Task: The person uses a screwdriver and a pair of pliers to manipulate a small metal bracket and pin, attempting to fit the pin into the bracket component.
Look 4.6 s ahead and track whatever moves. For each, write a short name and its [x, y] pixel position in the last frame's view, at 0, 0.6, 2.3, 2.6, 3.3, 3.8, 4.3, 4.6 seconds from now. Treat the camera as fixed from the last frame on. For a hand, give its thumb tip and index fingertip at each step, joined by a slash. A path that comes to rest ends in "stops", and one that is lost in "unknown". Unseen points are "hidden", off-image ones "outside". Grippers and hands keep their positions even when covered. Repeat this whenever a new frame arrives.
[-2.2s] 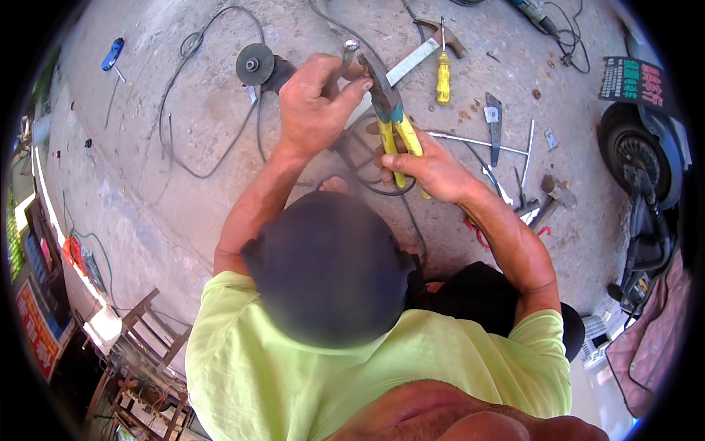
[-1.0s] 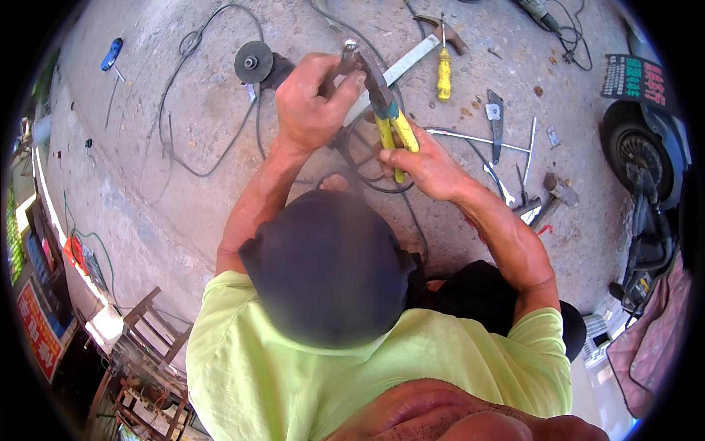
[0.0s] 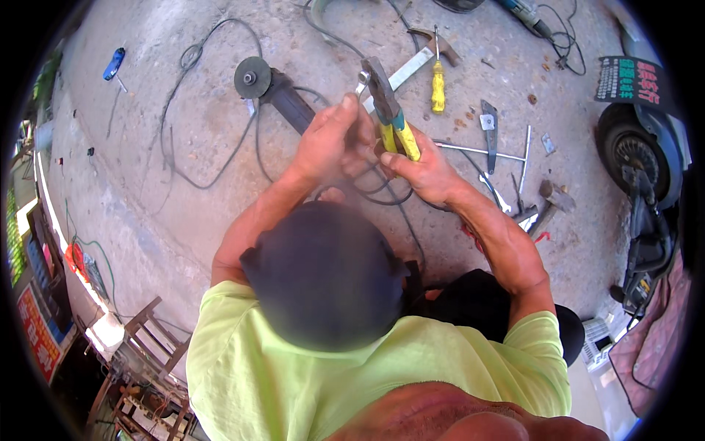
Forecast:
yellow and green handled pliers: [391, 117] [393, 157] [419, 103] [416, 104] [407, 119] [415, 118] [403, 114] [405, 109]
small silver ring wrench: [359, 90] [335, 120] [383, 103] [379, 105] [363, 85] [332, 77] [361, 85] [368, 95]
small metal pin with nut: [365, 76] [352, 122] [395, 70] [388, 73] [373, 78] [381, 77] [371, 71] [375, 67]
left hand: [344, 93]/[361, 135] [328, 128]/[312, 120] [368, 88]/[382, 133] [366, 87]/[380, 132] [359, 97]/[349, 108] [329, 87]/[314, 100] [345, 86]/[361, 132] [353, 86]/[375, 131]
right hand: [383, 159]/[371, 135] [401, 207]/[384, 185] [409, 119]/[422, 87] [412, 121]/[422, 90] [403, 166]/[396, 138] [408, 164]/[398, 139] [394, 153]/[387, 124] [399, 140]/[402, 108]

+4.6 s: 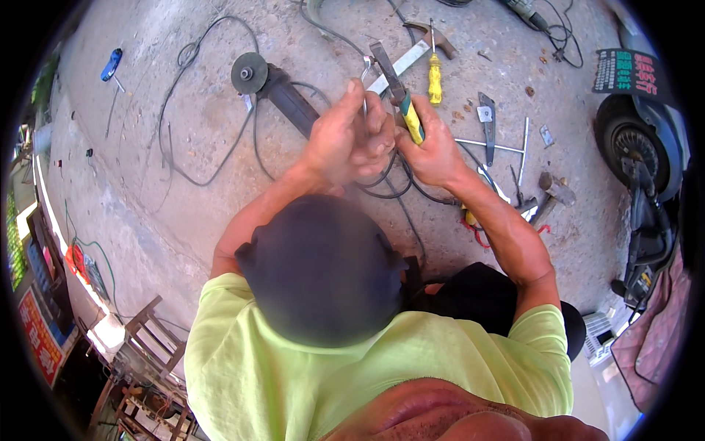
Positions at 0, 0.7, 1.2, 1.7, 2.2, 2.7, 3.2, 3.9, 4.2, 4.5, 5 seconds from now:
yellow and green handled pliers: [402, 100] [403, 130] [410, 110] [404, 102] [404, 104] [408, 146] [413, 109] [408, 101] [409, 109] [403, 146] [417, 107]
small silver ring wrench: [363, 86] [353, 97] [346, 77] [365, 86] [367, 80] [349, 116] [359, 75] [368, 74] [365, 77] [349, 115] [353, 79]
small metal pin with nut: [371, 60] [366, 92] [376, 69] [374, 61] [371, 65] [365, 118] [377, 68] [374, 62] [373, 69] [362, 118] [385, 66]
left hand: [349, 78]/[372, 122] [347, 106]/[335, 114] [329, 83]/[333, 124] [347, 78]/[372, 124] [352, 77]/[375, 124] [342, 121]/[319, 115] [343, 79]/[336, 115] [354, 75]/[370, 120] [357, 85]/[356, 117] [345, 115]/[323, 111] [341, 84]/[328, 113]
right hand: [396, 131]/[399, 100] [402, 171]/[393, 147] [404, 156]/[393, 131] [395, 138]/[396, 109] [398, 140]/[399, 110] [417, 186]/[404, 165] [411, 150]/[402, 127] [405, 142]/[402, 113] [406, 147]/[399, 123] [409, 189]/[398, 171] [412, 150]/[402, 125]

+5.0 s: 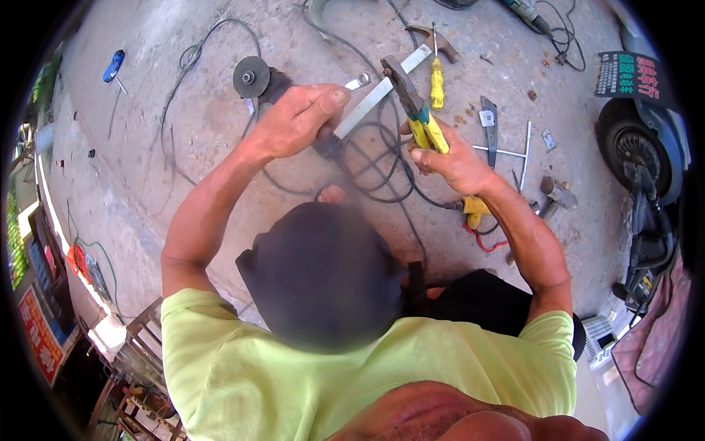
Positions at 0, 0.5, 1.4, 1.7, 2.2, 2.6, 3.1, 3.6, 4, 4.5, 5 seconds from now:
yellow and green handled pliers: [418, 112] [405, 112] [406, 127] [410, 111] [407, 106] [408, 105] [409, 107] [404, 139] [412, 106] [410, 105] [409, 123]
small silver ring wrench: [352, 85] [367, 85] [353, 87] [358, 72] [364, 94] [379, 97] [375, 82] [346, 107] [353, 74] [371, 78] [361, 94]
small metal pin with nut: [386, 72] [373, 72] [370, 87] [379, 67] [376, 65] [380, 67] [378, 68] [361, 109] [380, 64] [378, 65] [371, 89]
left hand: [341, 91]/[328, 120] [352, 87]/[372, 131] [345, 96]/[320, 98] [344, 77]/[346, 118] [348, 81]/[371, 127] [359, 83]/[390, 124] [362, 84]/[387, 130] [339, 113]/[317, 110] [338, 80]/[345, 117] [356, 79]/[375, 123] [356, 103]/[344, 119]
right hand: [412, 156]/[402, 131] [399, 147]/[401, 119] [401, 176]/[392, 156] [402, 157]/[392, 137] [399, 141]/[402, 111] [399, 135]/[406, 105] [403, 138]/[406, 108] [411, 182]/[399, 163] [409, 153]/[396, 129] [403, 145]/[401, 114] [414, 170]/[402, 147]

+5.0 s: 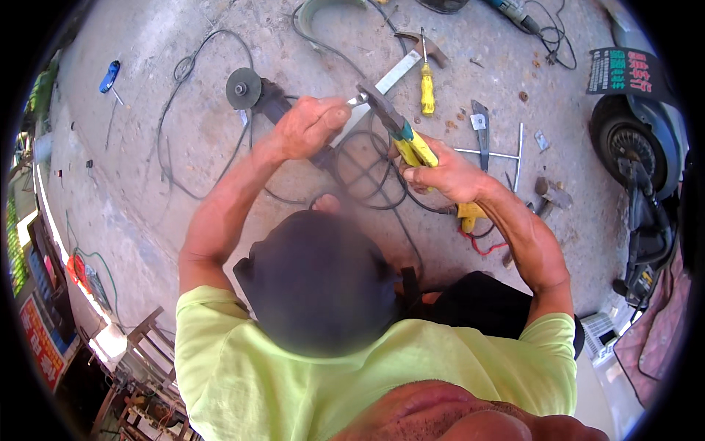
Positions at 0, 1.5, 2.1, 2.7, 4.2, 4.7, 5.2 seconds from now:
yellow and green handled pliers: [401, 130] [396, 153] [396, 143] [415, 139] [405, 122] [405, 97] [409, 99]
small silver ring wrench: [352, 103] [342, 127] [327, 102] hidden hidden [391, 90] [367, 83]
small metal pin with nut: [362, 97] [355, 129] [359, 112] hidden hidden [384, 58] [383, 61]
left hand: [347, 112]/[336, 128] [335, 131]/[316, 130] [307, 92]/[295, 90] [422, 117]/[425, 100] [441, 78]/[449, 66] [404, 150]/[419, 136] [353, 116]/[357, 100]
right hand: [407, 176]/[395, 154] [404, 192]/[392, 173] [399, 184]/[389, 161] [393, 149]/[387, 133] [394, 144]/[390, 130] [398, 134]/[396, 113] [403, 139]/[396, 116]

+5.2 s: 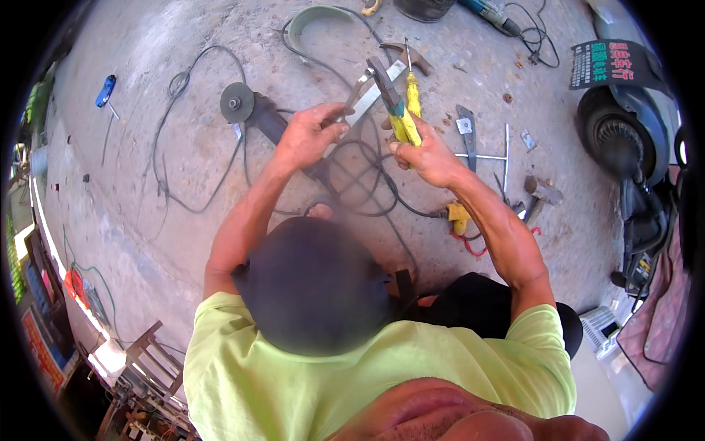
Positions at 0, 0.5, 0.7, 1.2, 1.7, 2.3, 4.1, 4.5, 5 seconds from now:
yellow and green handled pliers: [395, 107] [396, 118] [397, 121] [390, 140] [385, 132] [414, 80] [411, 104] [397, 111] [392, 113]
small silver ring wrench: [355, 94] [340, 78] [338, 87] [334, 107] [359, 98] [389, 88] [351, 156] stops
small metal pin with nut: [369, 72] [367, 84] [367, 86] [357, 111] [372, 80] [390, 47] hidden [379, 72] [375, 78]
left hand: [343, 126]/[346, 111] [316, 75]/[325, 65] [323, 96]/[322, 92] [321, 112]/[300, 104] [384, 90]/[376, 78] [406, 141]/[415, 130] [374, 75]/[371, 68] [373, 81]/[371, 71] [371, 83]/[369, 77]
right hand: [391, 146]/[384, 124] [395, 154]/[389, 132] [396, 158]/[388, 135] [393, 182]/[381, 161] [378, 151]/[383, 128] [399, 114]/[407, 89] [405, 135]/[397, 125] [391, 143]/[390, 135] [390, 146]/[391, 121]

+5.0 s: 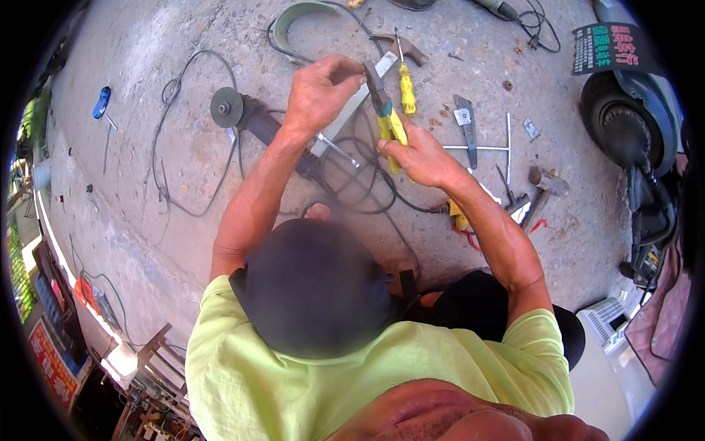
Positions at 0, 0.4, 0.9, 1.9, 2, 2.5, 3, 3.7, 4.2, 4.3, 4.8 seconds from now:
yellow and green handled pliers: [383, 108] [386, 108] [382, 108] [389, 106] [395, 102] [448, 99] [458, 95] [440, 91] stops
yellow-handled screwdriver: [405, 78] [405, 78] [405, 78] [405, 78] [405, 78] [409, 77] [416, 95] [413, 106] [412, 103] stops
small metal pin with nut: [363, 73] [364, 71] [359, 72] hidden hidden hidden [450, 51] [429, 47] stops
left hand: [358, 79]/[356, 72] [356, 75]/[354, 70] [352, 75]/[346, 63] [352, 102]/[351, 67] [361, 113]/[363, 87] [410, 90]/[391, 86] [379, 117]/[371, 100] [374, 124]/[363, 108] [370, 121]/[356, 100] [369, 121]/[357, 100] [359, 116]/[355, 96]
right hand: [383, 143]/[383, 116] [380, 145]/[376, 127] [376, 146]/[369, 127] [410, 136]/[363, 135] [416, 131]/[369, 129] [452, 135]/[416, 119] [444, 128]/[435, 107] [426, 125]/[427, 105] [424, 122]/[433, 105] stops

